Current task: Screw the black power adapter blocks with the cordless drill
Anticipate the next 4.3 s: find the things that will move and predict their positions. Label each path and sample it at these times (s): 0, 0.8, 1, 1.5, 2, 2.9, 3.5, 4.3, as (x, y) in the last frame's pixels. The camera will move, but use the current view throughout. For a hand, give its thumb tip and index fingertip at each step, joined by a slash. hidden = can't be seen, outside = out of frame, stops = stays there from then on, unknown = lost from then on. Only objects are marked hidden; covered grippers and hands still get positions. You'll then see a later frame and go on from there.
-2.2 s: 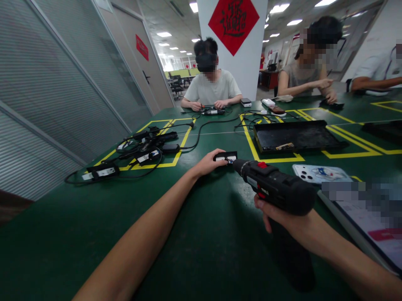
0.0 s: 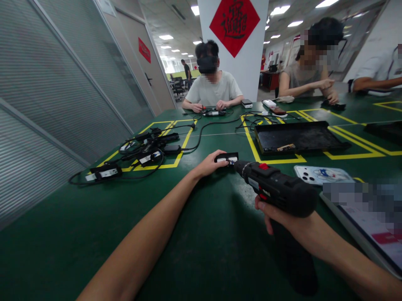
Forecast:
right hand: (259, 202)/(259, 211) (260, 202)/(265, 221) (260, 202)/(260, 210) stops

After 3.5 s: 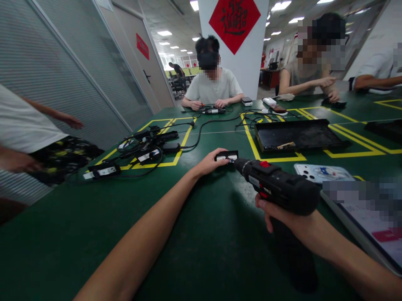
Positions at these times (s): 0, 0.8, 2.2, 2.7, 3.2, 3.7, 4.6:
right hand: (260, 200)/(259, 209) (260, 200)/(260, 211) (261, 201)/(266, 219) (261, 199)/(258, 205) (261, 200)/(257, 202) (260, 200)/(263, 213) (260, 198)/(258, 206)

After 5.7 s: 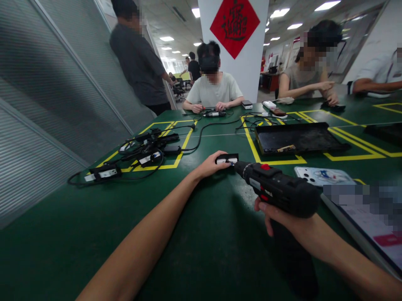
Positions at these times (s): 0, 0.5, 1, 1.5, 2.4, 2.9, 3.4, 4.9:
right hand: (260, 203)/(259, 208) (261, 203)/(259, 209) (261, 203)/(258, 207) (260, 203)/(259, 208) (262, 202)/(255, 180) unknown

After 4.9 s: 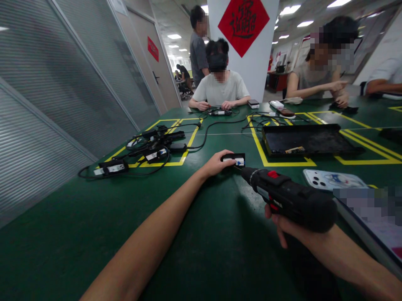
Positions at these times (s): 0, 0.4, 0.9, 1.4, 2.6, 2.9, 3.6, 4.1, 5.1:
black and red cordless drill: (291, 200) (291, 200) (292, 200) hidden (288, 200) (284, 201) stops
right hand: (273, 213)/(267, 214) (272, 214)/(264, 206) (274, 215)/(268, 211) unknown

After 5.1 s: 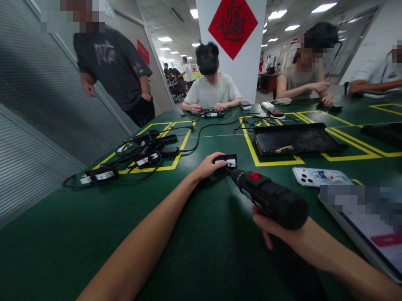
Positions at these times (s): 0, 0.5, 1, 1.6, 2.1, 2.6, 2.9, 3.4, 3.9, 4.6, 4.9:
right hand: (255, 215)/(255, 208) (257, 215)/(267, 234) (256, 215)/(255, 219) (256, 215)/(258, 227) (258, 216)/(261, 225) (257, 215)/(262, 229) (257, 214)/(261, 229) (257, 213)/(255, 219) (258, 213)/(253, 209) stops

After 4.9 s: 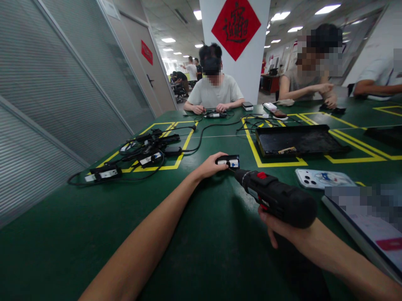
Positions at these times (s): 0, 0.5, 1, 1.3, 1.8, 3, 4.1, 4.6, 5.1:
black and red cordless drill: (278, 200) (278, 200) (278, 199) (278, 200) (279, 200) (278, 200) (286, 204) (283, 201) (282, 198)
right hand: (263, 214)/(255, 208) (262, 214)/(259, 219) (261, 213)/(273, 238) (261, 213)/(259, 219) (261, 214)/(258, 214) (261, 214)/(256, 209) (271, 222)/(263, 214) (265, 214)/(263, 220) (265, 212)/(262, 212)

